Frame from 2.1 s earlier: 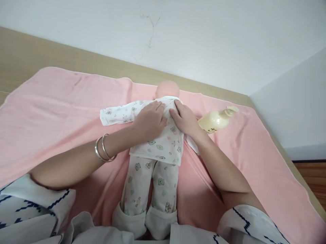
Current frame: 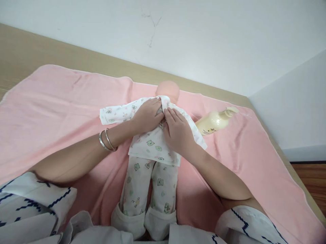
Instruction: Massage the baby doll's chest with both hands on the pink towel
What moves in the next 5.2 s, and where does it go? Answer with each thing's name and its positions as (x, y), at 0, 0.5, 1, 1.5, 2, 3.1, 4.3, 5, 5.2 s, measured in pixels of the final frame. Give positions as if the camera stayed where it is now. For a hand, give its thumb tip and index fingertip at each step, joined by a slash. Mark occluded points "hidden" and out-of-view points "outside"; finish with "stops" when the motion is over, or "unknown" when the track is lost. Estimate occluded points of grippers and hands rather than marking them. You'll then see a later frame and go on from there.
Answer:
left hand: (163, 111)/(164, 112) (164, 112)/(165, 105) (161, 105)/(162, 105) (163, 112)/(167, 105) (164, 108)/(166, 105) (163, 108)/(165, 103) (161, 106)/(160, 108) unknown
right hand: (164, 121)/(161, 109) (168, 110)/(169, 100) (165, 118)/(162, 108) (167, 112)/(167, 103) (167, 115)/(166, 105) (167, 115)/(166, 104) (164, 117)/(163, 106) (164, 119)/(159, 108) (167, 111)/(167, 102)

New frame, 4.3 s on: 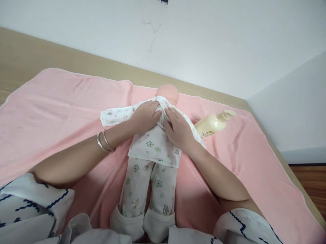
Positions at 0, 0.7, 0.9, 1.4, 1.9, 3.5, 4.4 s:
right hand: (163, 120)/(162, 108) (163, 121)/(159, 110) (166, 114)/(166, 104) (159, 129)/(159, 114) (170, 116)/(172, 97) (158, 125)/(158, 110) (231, 89)/(225, 83)

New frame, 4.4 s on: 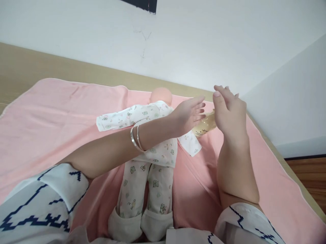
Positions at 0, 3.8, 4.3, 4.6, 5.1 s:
left hand: (204, 98)/(209, 104) (144, 83)/(169, 77) (152, 109)/(155, 107) stops
right hand: (216, 89)/(212, 84) (164, 150)/(153, 113) (160, 115)/(162, 105) (155, 125)/(159, 111) (157, 118)/(160, 106)

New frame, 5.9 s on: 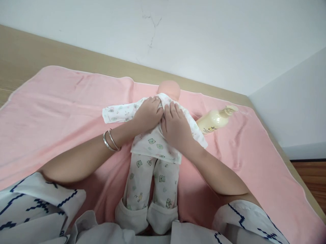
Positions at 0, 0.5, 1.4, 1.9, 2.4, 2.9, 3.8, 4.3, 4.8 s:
left hand: (159, 106)/(162, 107) (165, 116)/(164, 104) (162, 106)/(163, 100) (163, 111)/(164, 116) (165, 115)/(163, 103) (158, 105)/(160, 109) (162, 111)/(166, 111) (161, 111)/(162, 111) unknown
right hand: (162, 116)/(165, 103) (170, 108)/(173, 99) (169, 110)/(172, 99) (164, 118)/(167, 104) (170, 108)/(171, 99) (160, 121)/(162, 107) (167, 116)/(168, 102) (168, 111)/(170, 102) (163, 120)/(165, 106)

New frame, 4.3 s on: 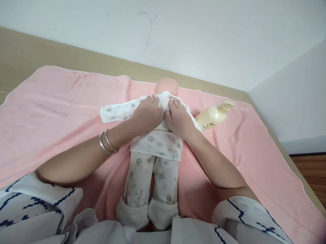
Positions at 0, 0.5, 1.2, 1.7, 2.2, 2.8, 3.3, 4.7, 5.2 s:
right hand: (166, 109)/(168, 100) (162, 118)/(163, 103) (165, 108)/(167, 96) (165, 110)/(168, 97) (167, 113)/(163, 106) (162, 117)/(164, 102) (166, 107)/(167, 96) (162, 115)/(167, 105) (166, 107)/(173, 98)

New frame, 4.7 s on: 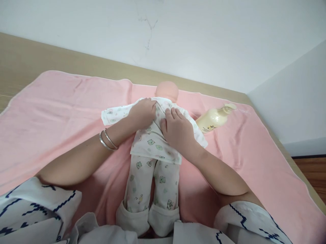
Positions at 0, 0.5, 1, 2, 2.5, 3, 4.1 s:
left hand: (153, 105)/(155, 111) (160, 111)/(163, 115) (161, 110)/(160, 105) (157, 103)/(160, 100) (157, 104)/(160, 100) (157, 104)/(161, 101) (169, 97)/(176, 90)
right hand: (163, 118)/(167, 108) (166, 110)/(173, 101) (166, 113)/(170, 103) (175, 110)/(171, 92) (171, 112)/(166, 95) (174, 110)/(171, 93) (170, 129)/(165, 124)

